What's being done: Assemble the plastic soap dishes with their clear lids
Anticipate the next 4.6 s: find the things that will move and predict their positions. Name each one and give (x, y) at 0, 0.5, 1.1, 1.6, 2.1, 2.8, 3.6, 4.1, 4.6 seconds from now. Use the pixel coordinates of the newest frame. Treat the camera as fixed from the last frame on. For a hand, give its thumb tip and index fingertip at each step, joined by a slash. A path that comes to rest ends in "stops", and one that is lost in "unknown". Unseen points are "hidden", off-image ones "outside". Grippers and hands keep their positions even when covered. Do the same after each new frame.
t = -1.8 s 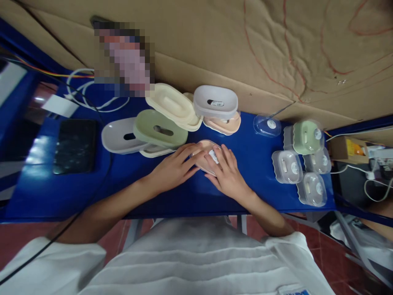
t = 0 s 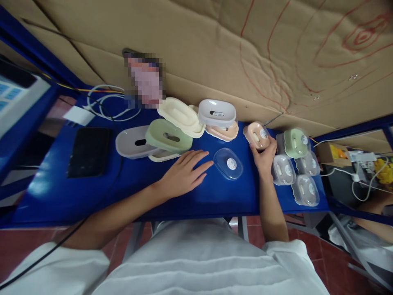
clear plastic lid: (228, 163) (224, 160) (243, 150) stops
green soap dish: (169, 137) (188, 150) (206, 164) (207, 163) (223, 153) (206, 158) (204, 156) (208, 162) (211, 164)
cream drain tray: (178, 113) (178, 113) (171, 120) (189, 135) (203, 165) (207, 171) hidden hidden hidden
gray soap dish: (217, 112) (217, 112) (217, 112) (217, 112) (217, 112) (217, 112) (217, 112) (227, 125) (214, 116)
left hand: (202, 172)/(213, 164) (197, 168)/(205, 164) (185, 154)/(195, 138) (193, 152)/(196, 148) (208, 183)/(217, 177) (200, 170)/(206, 167) (199, 168)/(205, 163) (202, 172)/(205, 171) (204, 175)/(208, 173)
right hand: (251, 144)/(268, 137) (224, 165)/(223, 155) (220, 168)/(215, 164) (212, 180)/(208, 172) (228, 165)/(228, 161) (213, 174)/(207, 169) (227, 141)/(221, 126) (229, 141)/(227, 135) (232, 146)/(237, 126)

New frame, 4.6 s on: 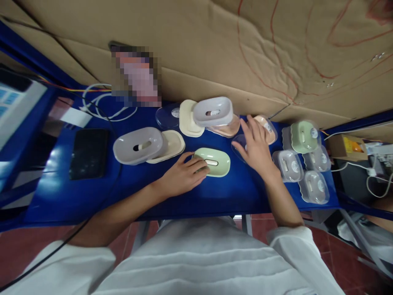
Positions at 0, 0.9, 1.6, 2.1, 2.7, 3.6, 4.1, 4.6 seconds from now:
clear plastic lid: (242, 147) (216, 163) (247, 145) (251, 145) stops
green soap dish: (211, 162) (215, 164) (245, 146) (248, 146) stops
cream drain tray: (169, 146) (169, 146) (171, 143) (201, 160) (197, 161) (197, 166) (201, 168) hidden
gray soap dish: (138, 146) (138, 146) (138, 146) (138, 146) (171, 148) (202, 150) (201, 151) (203, 154)
left hand: (204, 174)/(208, 172) (205, 177)/(214, 160) (190, 158)/(183, 155) (191, 160)/(202, 157) (187, 156)/(194, 150) (194, 167)/(201, 150) (198, 170)/(201, 145) (196, 166)/(204, 150)
right hand: (233, 143)/(238, 121) (222, 181)/(215, 171) (245, 159)/(247, 144) (207, 175)/(203, 166) (211, 174)/(202, 168) (217, 165)/(208, 157) (218, 166)/(209, 158) (212, 169)/(207, 162)

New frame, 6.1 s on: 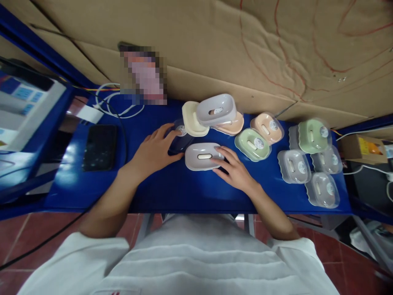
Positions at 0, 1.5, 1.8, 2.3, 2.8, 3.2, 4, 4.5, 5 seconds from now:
gray soap dish: (204, 157) (209, 159) (233, 163) (250, 159) stops
clear plastic lid: (178, 135) (210, 156) (235, 162) (252, 159) stops
cream drain tray: (194, 120) (194, 120) (193, 122) (205, 158) (202, 159) hidden hidden hidden hidden
gray soap dish: (216, 110) (216, 110) (216, 110) (195, 139) (196, 143) (203, 145) (206, 149) (205, 145) (199, 145)
clear plastic lid: hidden hidden hidden (218, 112) (218, 112) (218, 112) (202, 114) (206, 142) (200, 143)
left hand: (181, 152)/(181, 134) (205, 175)/(213, 152) (196, 152)/(201, 138) (198, 157)/(204, 148) (195, 157)/(205, 154) (192, 158)/(200, 154) (203, 122)/(202, 111) (194, 154)/(202, 145) (192, 157)/(196, 149)
right hand: (214, 170)/(209, 161) (216, 172)/(212, 154) (234, 178)/(242, 162) (212, 172)/(206, 160) (211, 163)/(208, 149) (209, 164)/(202, 154) (210, 164)/(208, 153) (210, 162)/(215, 141) (210, 161)/(205, 144)

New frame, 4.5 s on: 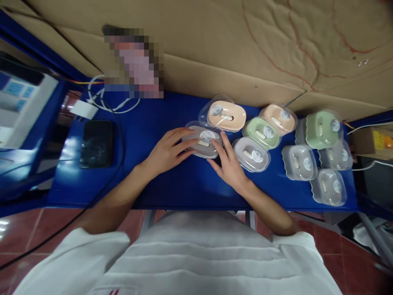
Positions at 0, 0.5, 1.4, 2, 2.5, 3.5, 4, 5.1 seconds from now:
gray soap dish: (203, 142) (198, 142) (185, 130) (175, 123) stops
clear plastic lid: (204, 138) (199, 139) (186, 127) (176, 121) stops
peach soap dish: (227, 116) (227, 116) (227, 116) (231, 113) (221, 140) (229, 134) (225, 135) (200, 152)
clear plastic lid: (216, 110) (216, 110) (216, 110) (216, 107) (205, 145) (157, 156) (149, 157) (149, 154)
cream drain tray: hidden hidden hidden hidden hidden (205, 152) (196, 166) hidden
left hand: (192, 151)/(200, 141) (191, 154)/(195, 145) (184, 145)/(187, 137) (215, 117)/(222, 106) (198, 162)/(211, 152) (166, 173)/(165, 161) (189, 183)/(193, 178) (153, 170)/(150, 154)
right hand: (210, 158)/(214, 137) (210, 158)/(204, 140) (209, 157)/(211, 135) (221, 147)/(223, 127) (214, 157)/(210, 146) (218, 155)/(211, 144) (223, 150)/(221, 136) (209, 167)/(198, 160)

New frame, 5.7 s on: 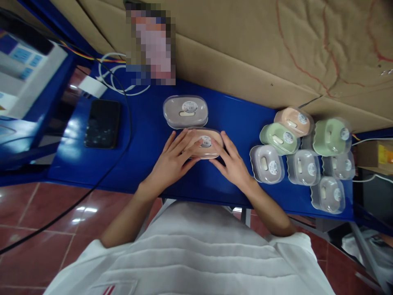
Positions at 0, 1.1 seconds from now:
peach soap dish: (204, 144) (219, 144)
clear plastic lid: (204, 142) (221, 143)
left hand: (197, 158)/(205, 140) (212, 159)/(219, 147)
right hand: (213, 159)/(209, 139) (252, 168)/(259, 152)

